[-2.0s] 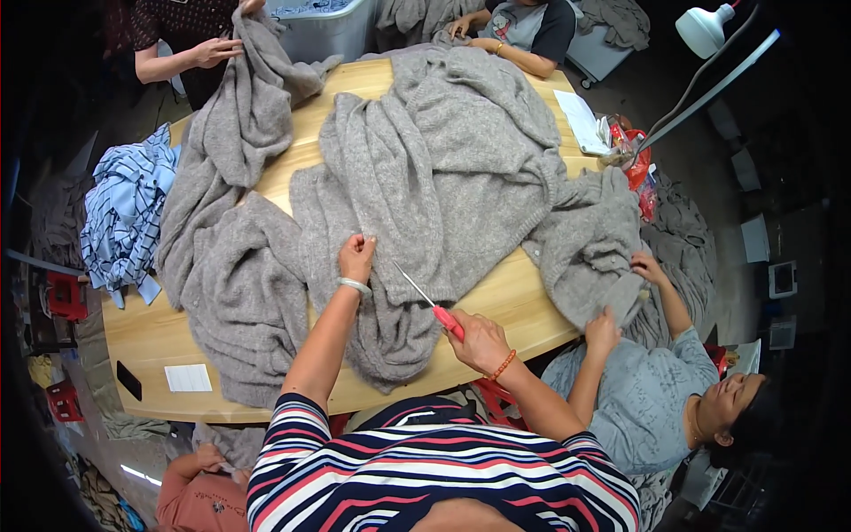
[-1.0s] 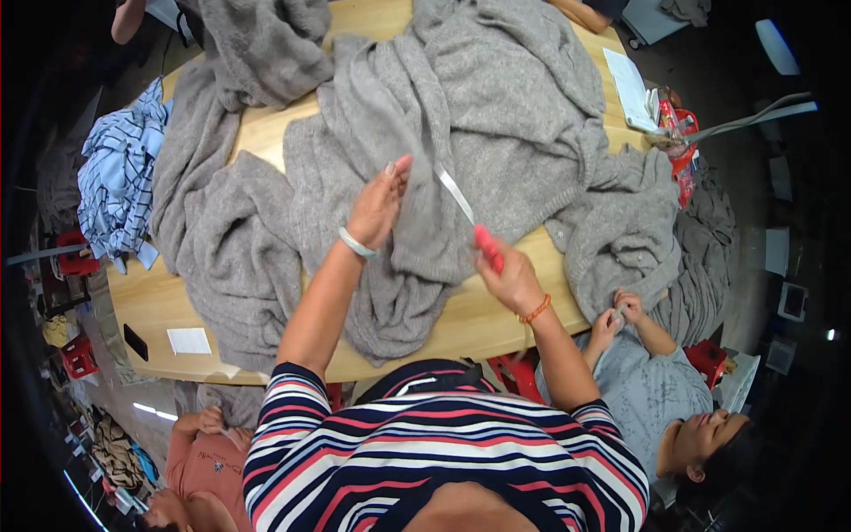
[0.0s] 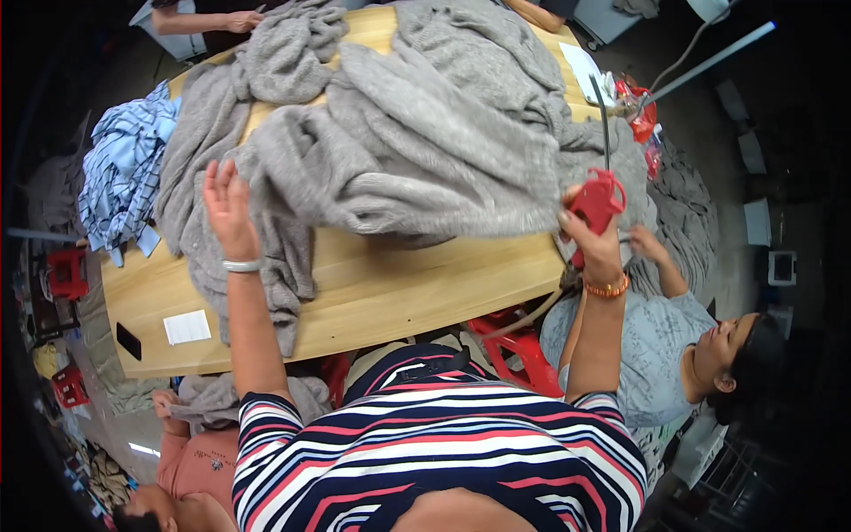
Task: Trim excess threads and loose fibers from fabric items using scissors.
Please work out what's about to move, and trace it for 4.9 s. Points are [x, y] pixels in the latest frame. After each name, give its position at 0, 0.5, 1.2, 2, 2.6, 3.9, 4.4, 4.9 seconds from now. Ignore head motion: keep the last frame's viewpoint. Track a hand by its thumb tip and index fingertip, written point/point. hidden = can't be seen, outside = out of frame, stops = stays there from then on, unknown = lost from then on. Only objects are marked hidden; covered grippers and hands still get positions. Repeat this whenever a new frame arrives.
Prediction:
red-handled tool with long metal tip: [600, 193] [560, 256] [505, 286] [489, 274] [447, 242] [487, 308] [484, 311] [510, 317]
gray knit cardigan: [399, 160] [400, 176] [406, 176] [422, 174] [433, 173] [401, 168] [410, 175] [407, 179]
left hand: [243, 187]/[222, 173] [348, 227]/[365, 229] [440, 264]/[443, 244] [440, 235]/[454, 219] [323, 147]/[327, 141] [454, 226]/[462, 201] [446, 246]/[450, 216] [423, 268]/[429, 239]
right hand: [561, 216]/[567, 195] [528, 285]/[531, 265] [500, 304]/[499, 293] [482, 290]/[491, 286] [453, 263]/[455, 250] [486, 320]/[492, 323] [485, 323]/[491, 324] [508, 329]/[514, 321]

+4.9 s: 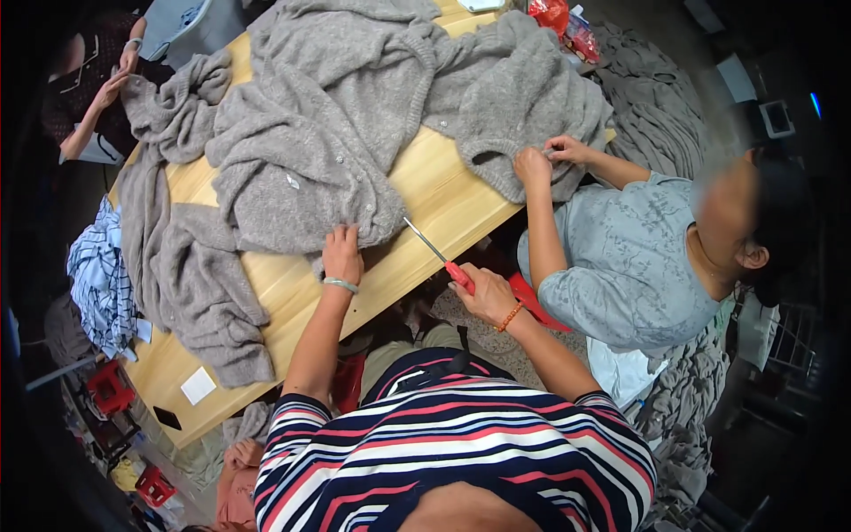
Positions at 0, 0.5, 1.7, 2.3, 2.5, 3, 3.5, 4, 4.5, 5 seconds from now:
red-handled tool with long metal tip: [453, 271] [368, 295] [510, 128] [457, 159] [436, 166] [448, 175] [433, 251] [426, 253] [447, 238] [440, 260]
gray knit cardigan: [299, 180] [107, 353] [524, 64] [507, 76] stops
gray knit cardigan: [379, 109] [379, 109] [379, 109] [313, 126] [310, 154] [306, 196] [307, 200] [308, 202] [301, 196] [299, 201]
left hand: [359, 251]/[352, 223] [112, 396]/[65, 350] [418, 105]/[410, 93] [280, 195]/[294, 186] [296, 288]/[299, 282] [377, 217]/[364, 200] [367, 206]/[368, 202] [369, 222]/[373, 213] [375, 247]/[383, 226] [394, 221]/[397, 200]
right hand: [453, 285]/[462, 274] [382, 314]/[382, 298] [496, 139]/[499, 142] [449, 173]/[449, 154] [432, 183]/[434, 165] [441, 191]/[444, 173] [442, 271]/[443, 256] [441, 268]/[442, 255] [456, 253]/[457, 239] [455, 275]/[459, 263]

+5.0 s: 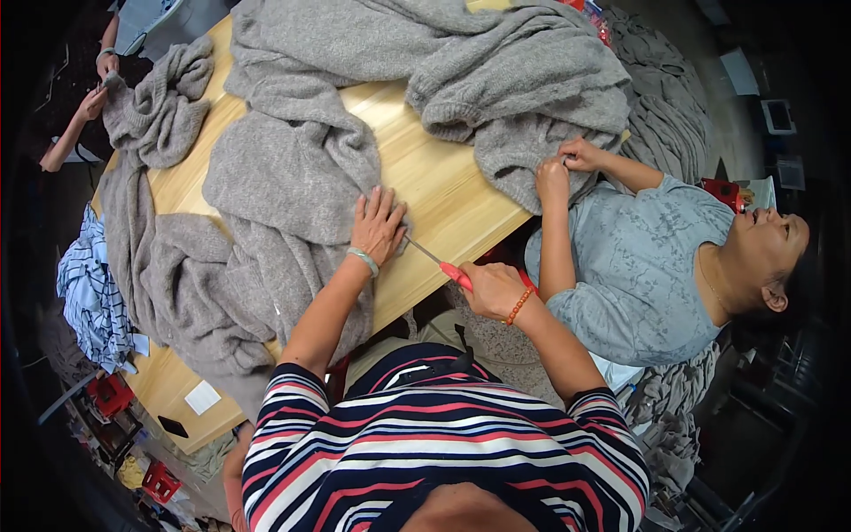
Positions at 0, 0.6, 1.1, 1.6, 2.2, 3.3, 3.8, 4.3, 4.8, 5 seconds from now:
red-handled tool with long metal tip: [451, 271] [451, 254] [431, 243] [437, 223] [440, 225] [478, 200] [363, 290] [376, 251] [404, 185] [397, 181]
gray knit cardigan: [295, 206] [293, 193] [293, 199] [296, 198] [305, 199] [321, 184] [324, 194] [311, 184] [313, 149] [306, 150]
left hand: [399, 225]/[403, 202] [374, 190]/[351, 177] [363, 184]/[356, 177] [366, 183]/[344, 168] [360, 156]/[360, 152] [341, 78]/[324, 59] [299, 294]/[268, 277] [215, 265]/[212, 245] [281, 231]/[283, 232] [268, 200]/[268, 207]
right hand: [468, 288]/[471, 274] [458, 272]/[458, 257] [444, 256]/[446, 247] [450, 242]/[450, 227] [452, 240]/[453, 230] [475, 219]/[475, 196] [387, 283]/[373, 271] [384, 259]/[371, 245] [407, 201]/[409, 176] [407, 197]/[405, 177]

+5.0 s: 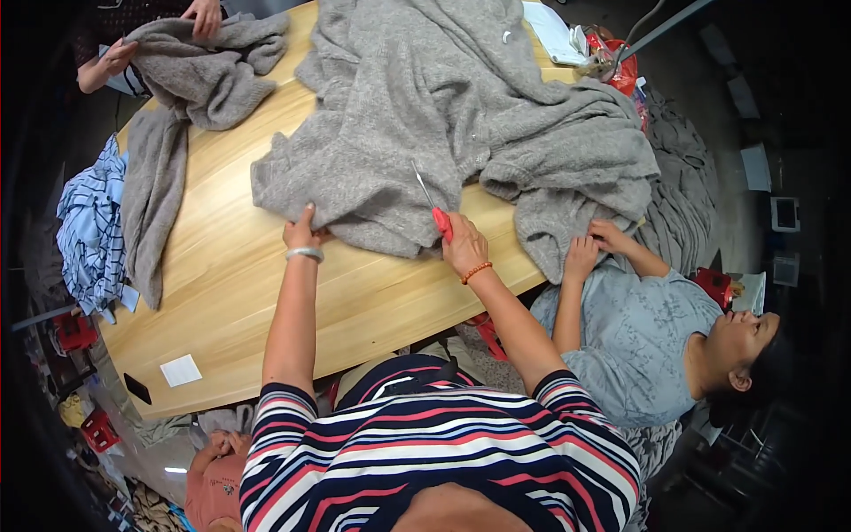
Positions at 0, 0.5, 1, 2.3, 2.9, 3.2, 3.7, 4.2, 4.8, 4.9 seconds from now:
red-handled tool with long metal tip: [440, 221] [447, 258] [438, 265] [439, 297] [438, 303] [439, 289] [431, 287] [474, 277] [504, 277] [499, 270]
gray knit cardigan: [366, 166] [370, 162] [376, 163] [360, 169] [359, 166] [360, 162] [351, 161] [363, 155] [340, 157] [305, 187]
left hand: [310, 201]/[306, 207] [336, 123]/[303, 99] [368, 196]/[361, 194] [368, 226]/[368, 221] [360, 225]/[362, 224] [360, 204]/[358, 206] [356, 216]/[359, 220] [431, 213]/[397, 174] [312, 204]/[307, 188] [238, 245]/[240, 229]
right hand: [445, 238]/[449, 219] [450, 272]/[449, 257] [445, 277]/[443, 262] [447, 309]/[453, 298] [446, 313]/[450, 304] [444, 301]/[449, 293] [435, 308]/[441, 295] [473, 290]/[477, 276] [497, 286]/[502, 270] [494, 280]/[500, 264]

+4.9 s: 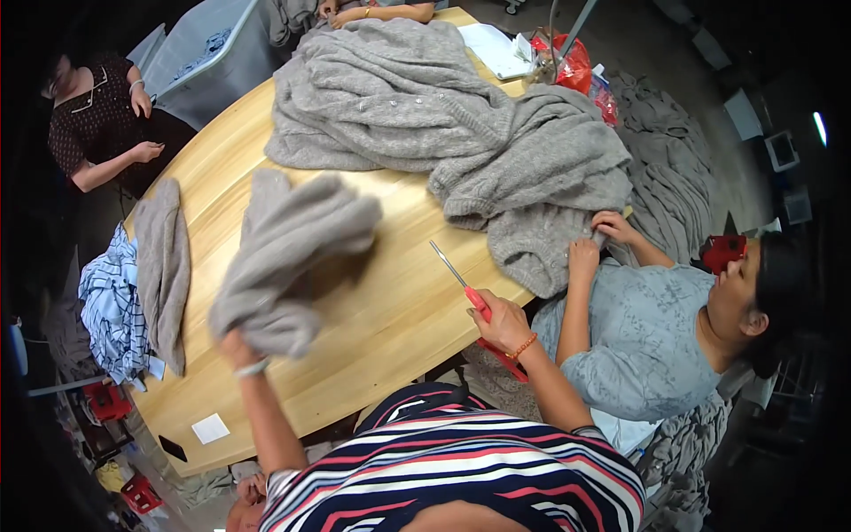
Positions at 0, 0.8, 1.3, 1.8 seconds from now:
red-handled tool with long metal tip: [475, 299] [479, 296] [514, 290] [448, 295]
gray knit cardigan: [286, 259] [209, 375] stops
gray knit cardigan: [396, 100] [396, 100] [387, 104] [322, 208]
left hand: [237, 319]/[237, 305] [287, 279]/[262, 250] [457, 151]/[462, 139] [314, 345]/[309, 342]
right hand: [471, 311]/[475, 293] [475, 307]/[479, 291] [507, 298]/[511, 283] [448, 307]/[447, 289]

